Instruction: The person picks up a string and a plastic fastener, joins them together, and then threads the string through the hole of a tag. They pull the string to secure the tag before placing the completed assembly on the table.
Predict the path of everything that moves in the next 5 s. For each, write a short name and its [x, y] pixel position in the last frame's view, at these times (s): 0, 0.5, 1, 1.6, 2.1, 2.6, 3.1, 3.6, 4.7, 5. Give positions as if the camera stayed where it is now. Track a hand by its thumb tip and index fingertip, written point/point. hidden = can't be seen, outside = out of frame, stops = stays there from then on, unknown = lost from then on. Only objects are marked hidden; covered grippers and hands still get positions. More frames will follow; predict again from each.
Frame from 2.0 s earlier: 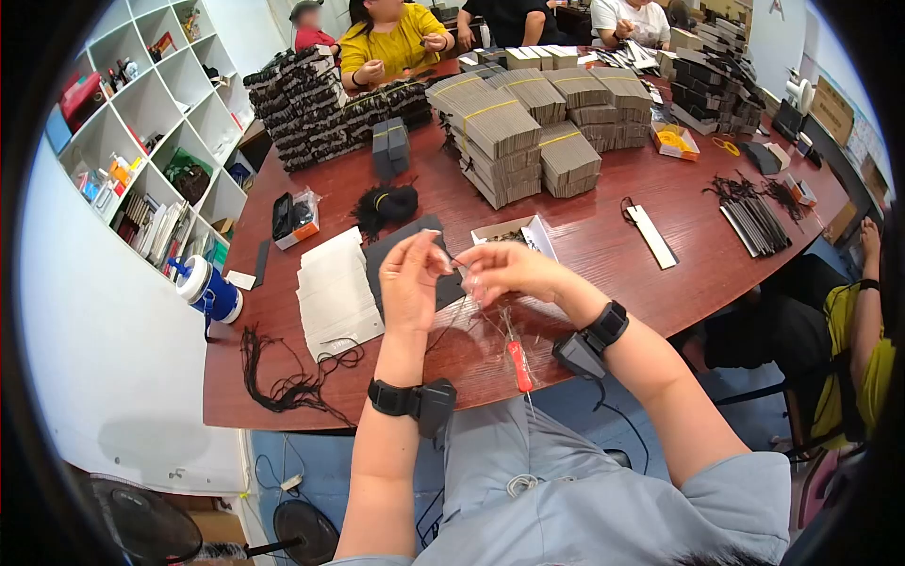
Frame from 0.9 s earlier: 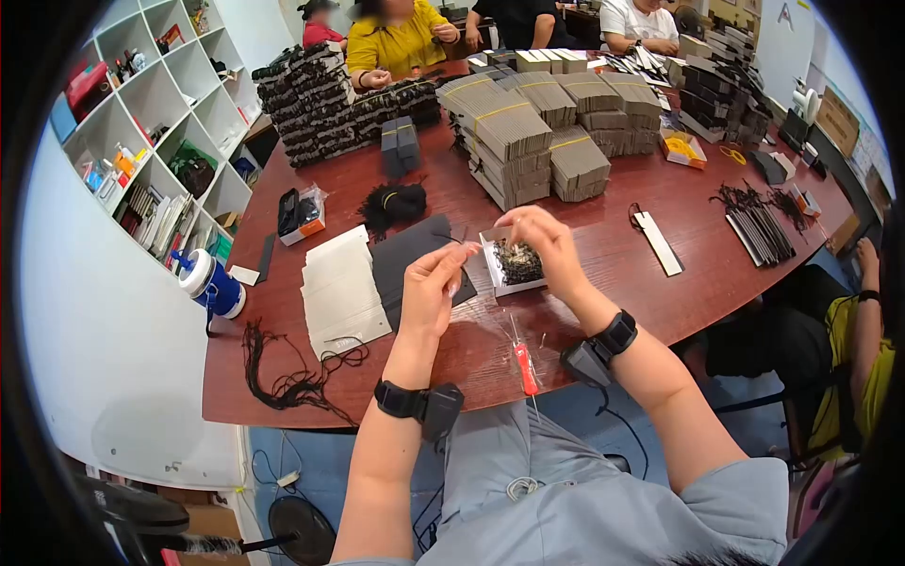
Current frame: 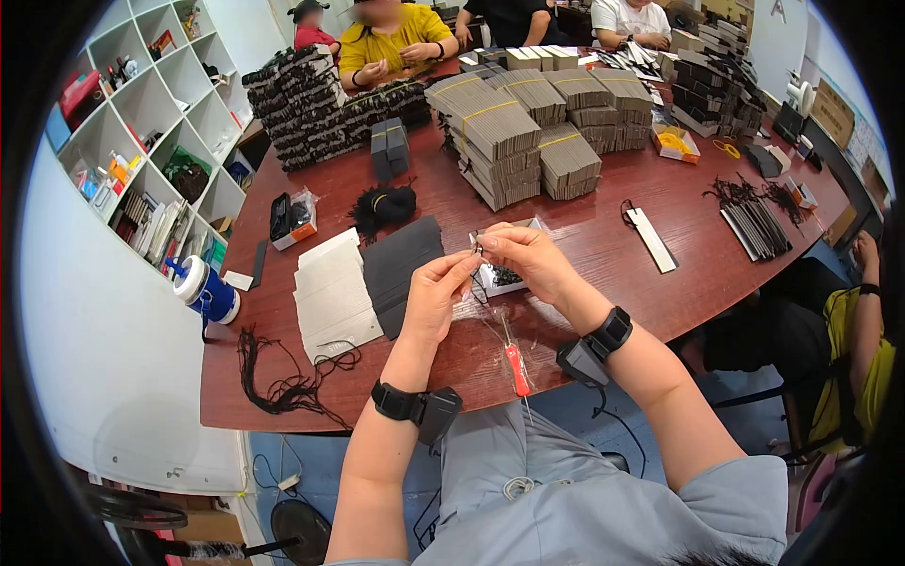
left hand: [467, 259]/[477, 255] [469, 261]/[478, 255] [478, 264]/[484, 258] [477, 261]/[479, 260] [476, 267]/[461, 244] [481, 272]/[469, 241] [472, 272]/[469, 263] [481, 274]/[473, 262] [479, 269]/[477, 257] [479, 274]/[483, 272]
right hand: [488, 239]/[480, 244] [487, 242]/[476, 245] [488, 241]/[478, 244] [483, 240]/[480, 248] [489, 232]/[490, 246] [488, 232]/[493, 246] [486, 237]/[490, 251] [493, 231]/[491, 246] [478, 250]/[478, 254] [477, 256]/[478, 265]

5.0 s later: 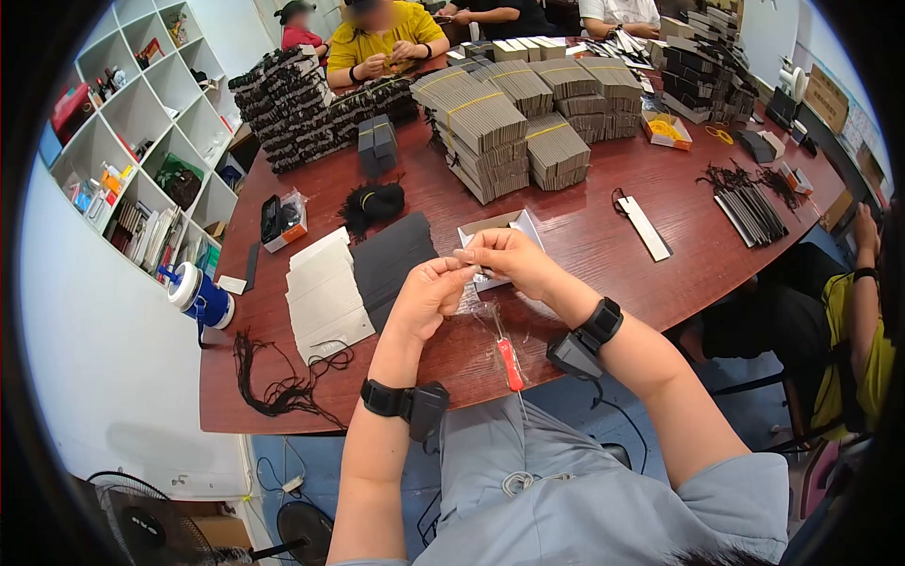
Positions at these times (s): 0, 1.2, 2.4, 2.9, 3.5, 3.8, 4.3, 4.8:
black string loop: [471, 265] [452, 248] [457, 249] stops
left hand: [467, 268]/[471, 266] [444, 251]/[453, 248] [450, 250]/[454, 249] [445, 253]/[452, 247] stops
right hand: [464, 251]/[466, 259] [469, 256]/[464, 245] [472, 253]/[472, 246] [470, 236]/[460, 238] [469, 241]/[461, 250] stops

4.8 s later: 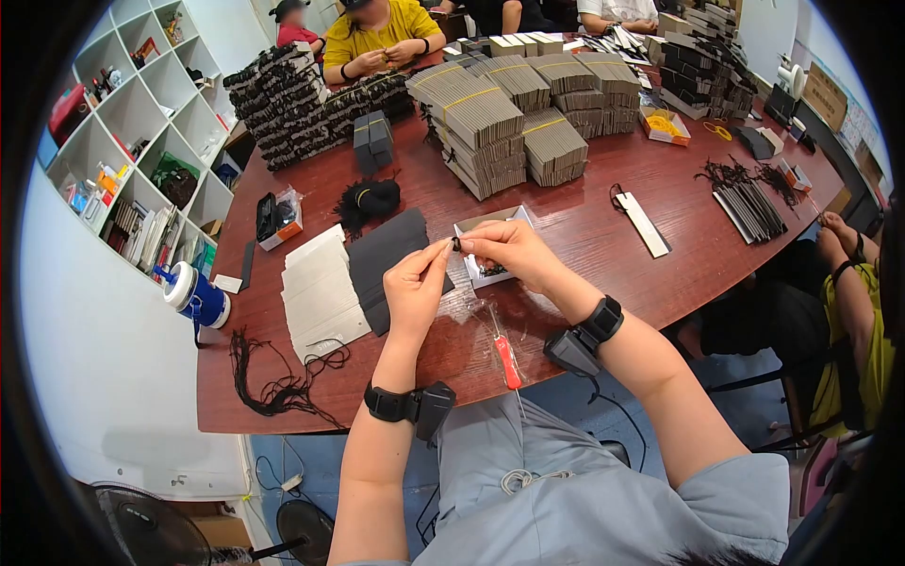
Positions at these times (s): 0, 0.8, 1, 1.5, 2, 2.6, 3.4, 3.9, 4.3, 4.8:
black string loop: [455, 243] [440, 246] [438, 248] [449, 249] [441, 253] [463, 228] stops
bunch of loose black strings: [276, 386] [276, 386] [276, 386] [276, 386] [276, 386] [276, 386] [276, 386] [253, 387] [235, 381] [248, 370]
left hand: [448, 250]/[447, 239] [419, 237]/[430, 235] [413, 238]/[425, 239] [434, 243]/[441, 242] [427, 244]/[434, 246] [437, 246]/[437, 242] [353, 367]/[344, 343] [299, 396]/[292, 385] [274, 350]/[261, 330] [334, 345]/[325, 324]
right hand: [467, 244]/[458, 247] [463, 253]/[456, 254] [464, 254]/[456, 256] [463, 244]/[453, 239] [455, 264]/[458, 269] [496, 217]/[490, 216] [466, 234]/[472, 257] stops

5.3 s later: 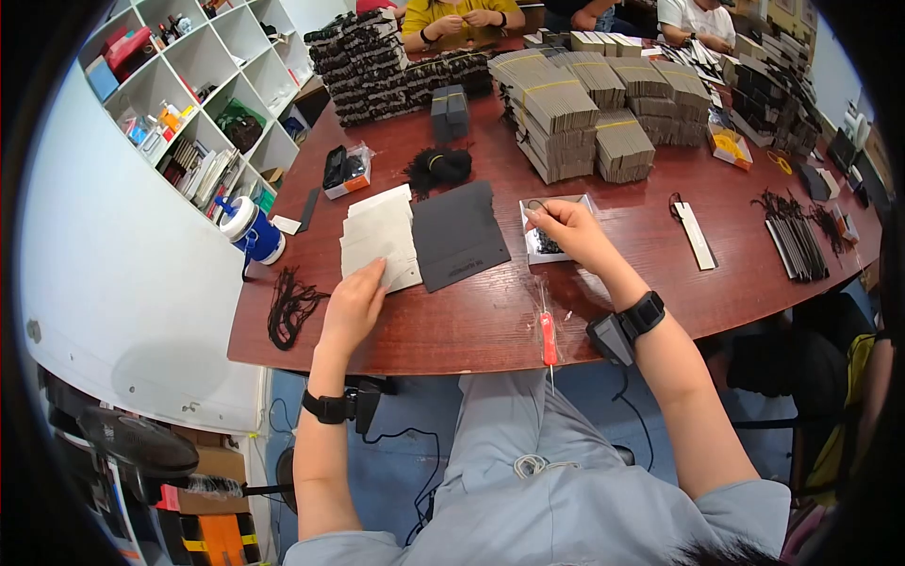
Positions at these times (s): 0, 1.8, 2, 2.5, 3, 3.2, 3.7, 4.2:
black string loop: [534, 205] [534, 207] [536, 205] [538, 205] [584, 362] [597, 424] [613, 438] [583, 439]
white paper tag: [387, 279] [497, 280] [496, 282] [495, 325] [499, 346] [507, 350] [507, 371] [546, 436]
left hand: [384, 287]/[381, 262] [486, 296]/[486, 272] [487, 301]/[486, 275] [486, 337]/[487, 313] [492, 364]/[496, 333] [502, 368]/[502, 339] [500, 385]/[507, 354] [539, 449]/[544, 422]
right hand: [529, 214]/[533, 231] [528, 215]/[531, 233] [528, 216]/[533, 233] [536, 207]/[536, 224] [606, 360]/[594, 373] [603, 419]/[591, 432] [618, 435]/[605, 446] [576, 450]/[568, 435]

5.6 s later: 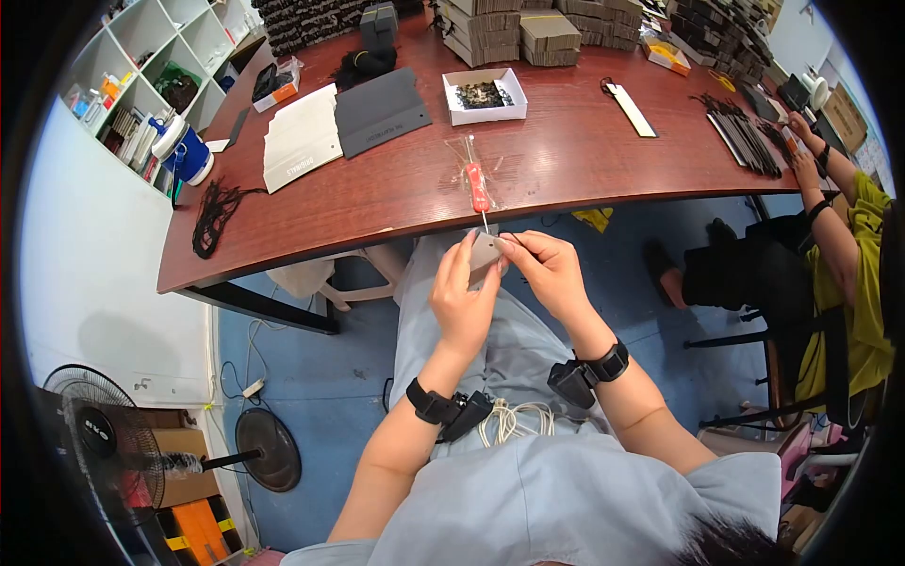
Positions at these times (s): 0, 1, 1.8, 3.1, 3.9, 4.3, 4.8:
black string loop: [512, 241] [491, 245] [494, 256] [496, 264] [527, 242] [524, 241] [533, 243]
small fastener: hidden hidden hidden hidden [481, 282] [456, 273] [473, 267]
white paper tag: [482, 255] [481, 239] [493, 278] [496, 282] [475, 303] [462, 306] [465, 296]
left hand: [496, 262]/[475, 231] [478, 243]/[479, 229] [475, 289]/[484, 275] [478, 293]/[487, 280] [473, 302]/[479, 285] [459, 299]/[471, 285] [465, 291]/[468, 272]
right hand: [504, 246]/[498, 242] [505, 235]/[495, 238] [500, 249]/[488, 255] [500, 257]/[490, 257] [586, 199]/[574, 205] [586, 215]/[580, 222] [598, 235]/[583, 250]

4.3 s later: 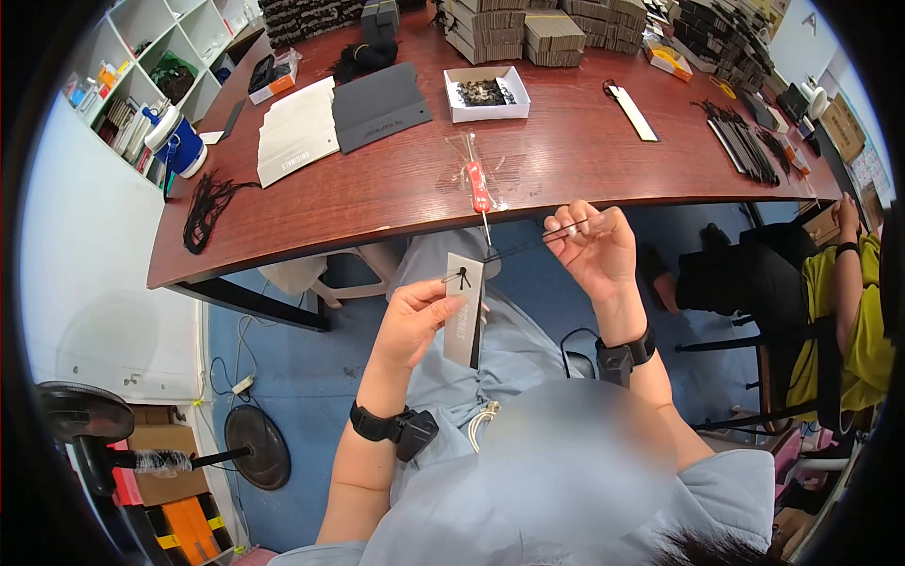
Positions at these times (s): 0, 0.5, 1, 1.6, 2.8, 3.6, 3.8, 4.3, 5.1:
black string loop: [526, 243] [537, 246] [521, 240] [511, 275] [522, 251] [413, 156] [496, 113] [589, 75] [603, 70]
small fastener: [455, 275] [473, 269] hidden hidden hidden hidden hidden hidden hidden
white paper tag: [461, 308] [464, 299] [476, 312] [467, 312] [463, 320] [455, 211] [568, 106] [623, 100] [652, 104]
left hand: [458, 301]/[470, 287] [464, 293]/[468, 274] [475, 308]/[478, 285] [471, 306]/[474, 283] [464, 319]/[466, 299] [430, 206]/[435, 191] [408, 218]/[413, 199] [392, 234]/[397, 219] [261, 174]/[255, 150]
right hand: [590, 218]/[583, 225] [604, 240]/[588, 255] [545, 226]/[531, 219] [509, 301]/[480, 283] [582, 184]/[596, 183] [499, 261]/[511, 275] [592, 136]/[594, 157] [633, 122]/[651, 118] [618, 137]/[628, 113]

